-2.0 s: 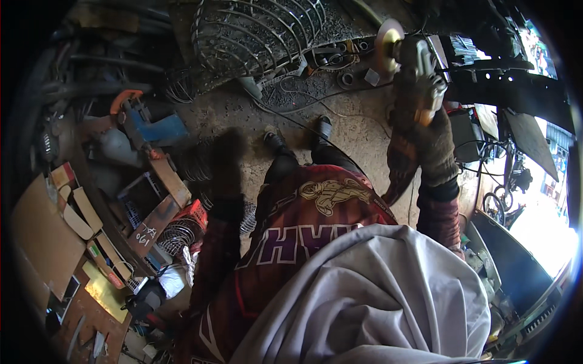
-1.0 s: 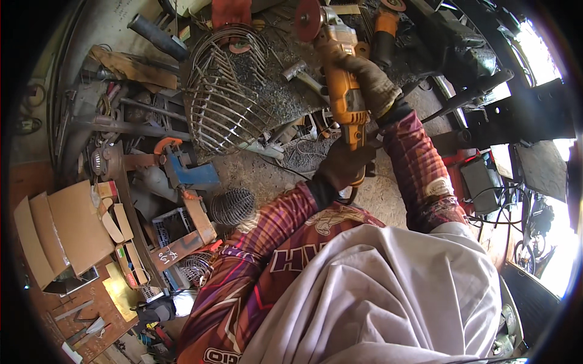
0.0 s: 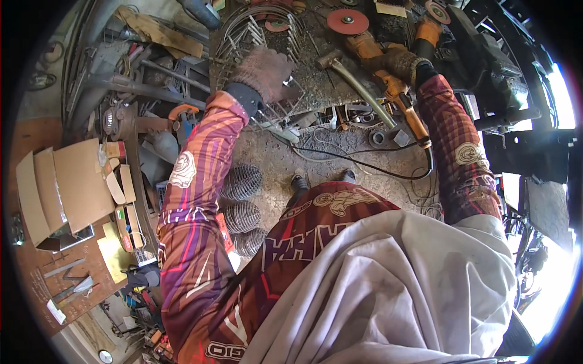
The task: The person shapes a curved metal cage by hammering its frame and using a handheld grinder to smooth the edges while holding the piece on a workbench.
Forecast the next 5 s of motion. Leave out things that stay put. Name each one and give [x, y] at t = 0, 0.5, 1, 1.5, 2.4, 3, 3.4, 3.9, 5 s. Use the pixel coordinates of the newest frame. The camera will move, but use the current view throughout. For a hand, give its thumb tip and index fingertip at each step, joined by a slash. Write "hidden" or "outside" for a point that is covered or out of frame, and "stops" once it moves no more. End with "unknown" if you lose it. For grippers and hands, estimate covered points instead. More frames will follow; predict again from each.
curved metal wire cage: [260, 84] [225, 115] [221, 151] [234, 166] [242, 167] [254, 179] [272, 184] [270, 165] [269, 160]
metal hammer: [353, 84] [353, 84] [338, 83] [343, 82] [310, 169] [277, 190] [295, 186] [315, 200] [289, 186]
left hand: [294, 94]/[283, 71] [219, 103]/[208, 98] [162, 175]/[168, 162] [183, 190]/[179, 173] [177, 178]/[189, 159] [231, 182]/[217, 162] [252, 186]/[240, 168] [240, 171]/[235, 168] [240, 162]/[237, 157]
right hand: [369, 70]/[378, 62] [372, 67]/[387, 62] [343, 91]/[348, 69] [346, 79]/[347, 69] [327, 156]/[325, 139] [297, 174]/[299, 153] [304, 176]/[308, 155] [317, 206]/[318, 170] [301, 201]/[313, 175]

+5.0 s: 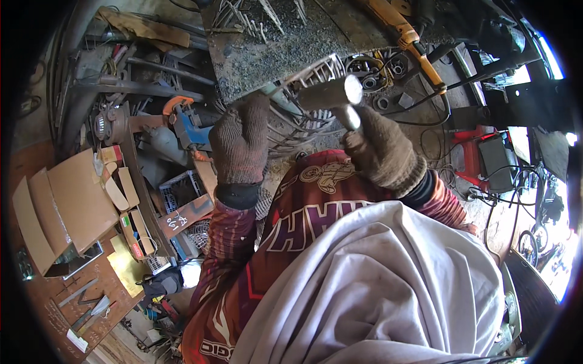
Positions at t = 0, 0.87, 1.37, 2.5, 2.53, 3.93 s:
metal hammer: [344, 111] [401, 99] [385, 114] [409, 92] [406, 95] [379, 133]
left hand: [267, 107]/[260, 108] [263, 109]/[256, 106] [266, 93]/[260, 96] [247, 120]/[248, 103] [247, 121]/[247, 105] [265, 108]/[256, 107]
right hand: [347, 142]/[350, 117] [394, 125]/[381, 96] [362, 147]/[362, 110] [400, 115]/[389, 96] [401, 114]/[389, 98] [358, 137]/[360, 111]

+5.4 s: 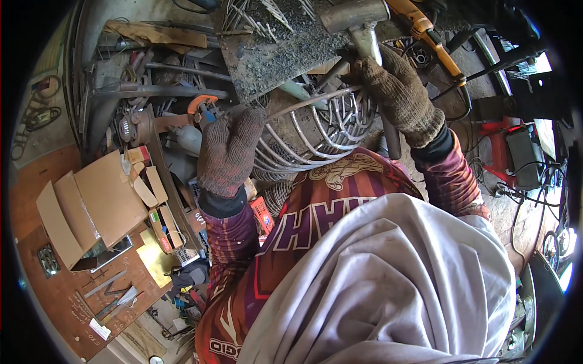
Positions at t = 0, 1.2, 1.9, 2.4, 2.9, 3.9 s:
curved metal wire cage: [310, 129] [328, 121] [318, 124] [302, 121] [306, 115] [285, 113]
metal hammer: [367, 50] [405, 58] [393, 53] [421, 71] [367, 135] [352, 108]
left hand: [248, 128]/[253, 112] [271, 116]/[252, 82] [255, 149]/[270, 117] [278, 157]/[262, 138] [297, 138]/[296, 132] [291, 137]/[292, 139]
right hand: [361, 64]/[348, 53] [396, 66]/[382, 58] [384, 62]/[374, 58] [402, 82]/[401, 64] [361, 150]/[365, 117] [356, 134]/[358, 105]

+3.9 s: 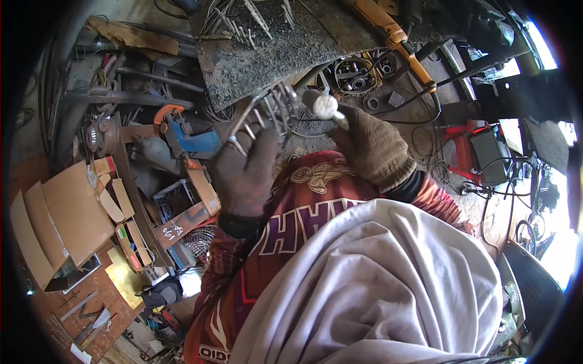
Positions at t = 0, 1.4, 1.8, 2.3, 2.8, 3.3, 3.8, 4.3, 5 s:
curved metal wire cage: [267, 116] [259, 129] [259, 123] [269, 121] [266, 123] [255, 117] [249, 123] [253, 127] [265, 115]
metal hammer: [332, 113] [362, 105] [375, 78] [359, 73] [329, 128] [332, 109] [343, 106] [355, 105] [368, 73]
left hand: [273, 141]/[272, 143] [207, 150]/[200, 133] [195, 131]/[209, 109] [206, 126]/[221, 107] [262, 135]/[252, 130] [254, 122]/[252, 121] [240, 135]/[240, 132] [201, 146]/[207, 136] [175, 140]/[189, 111]
right hand: [336, 138]/[338, 111] [352, 127]/[353, 102] [363, 91]/[360, 80] [346, 90]/[346, 78] [327, 151]/[331, 110] [336, 125]/[337, 99] [332, 134]/[340, 106] [347, 130]/[351, 104] [364, 83]/[352, 74]

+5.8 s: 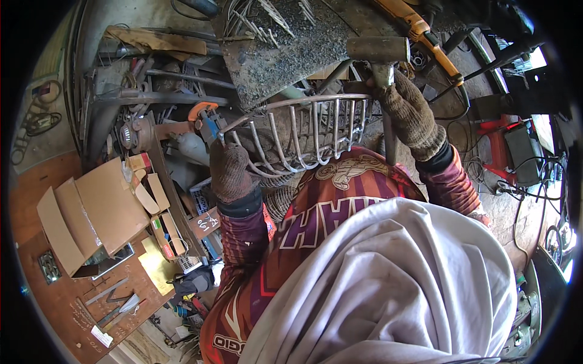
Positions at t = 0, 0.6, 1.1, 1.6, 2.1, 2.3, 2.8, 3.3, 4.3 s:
orange angle grinder with red disc: [414, 24] [414, 24] [414, 24] [414, 24] [414, 24] [414, 24] [414, 24] [403, 15] [377, 42]
curved metal wire cage: [299, 132] [309, 131] [316, 127] [270, 79] [262, 52] [269, 55] [272, 53] stops
metal hammer: [383, 77] [397, 83] [413, 88] [382, 48] [342, 27] [352, 36] stops
left hand: [224, 146]/[226, 137] [265, 134]/[259, 120] [250, 131]/[252, 107] [211, 88]/[217, 87] [247, 15]/[254, 23] [274, 25]/[262, 23] [290, 22]/[276, 16] [252, 33]/[237, 22] [431, 77]/[413, 52]
right hand: [382, 91]/[366, 79] [380, 104]/[373, 83] [387, 105]/[387, 84] [363, 52]/[362, 55] [343, 33]/[343, 20] [385, 24]/[388, 2] [437, 53]/[457, 41] [433, 50]/[424, 56] [421, 116]/[414, 86]

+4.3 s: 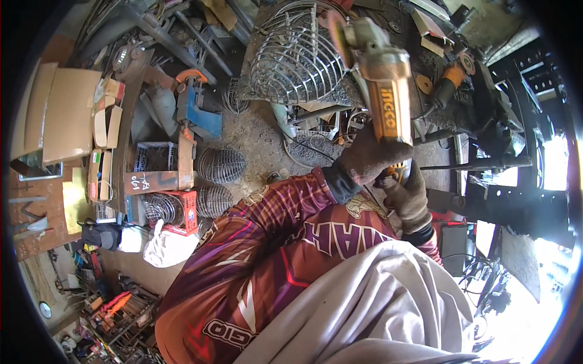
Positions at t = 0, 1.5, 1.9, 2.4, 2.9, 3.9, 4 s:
orange angle grinder with red disc: [390, 109] [353, 102] [403, 122] [412, 130] [399, 138] [332, 142] [331, 143]
left hand: [411, 153]/[408, 129] [369, 161]/[386, 138] [418, 171]/[420, 141] [420, 179]/[423, 148] [298, 80]/[288, 58] unknown
right hand: [385, 178]/[391, 154] [345, 190]/[361, 177] [426, 170]/[435, 141] [400, 144]/[407, 118] [391, 164]/[402, 136] [334, 178]/[346, 144] [334, 178]/[345, 147]

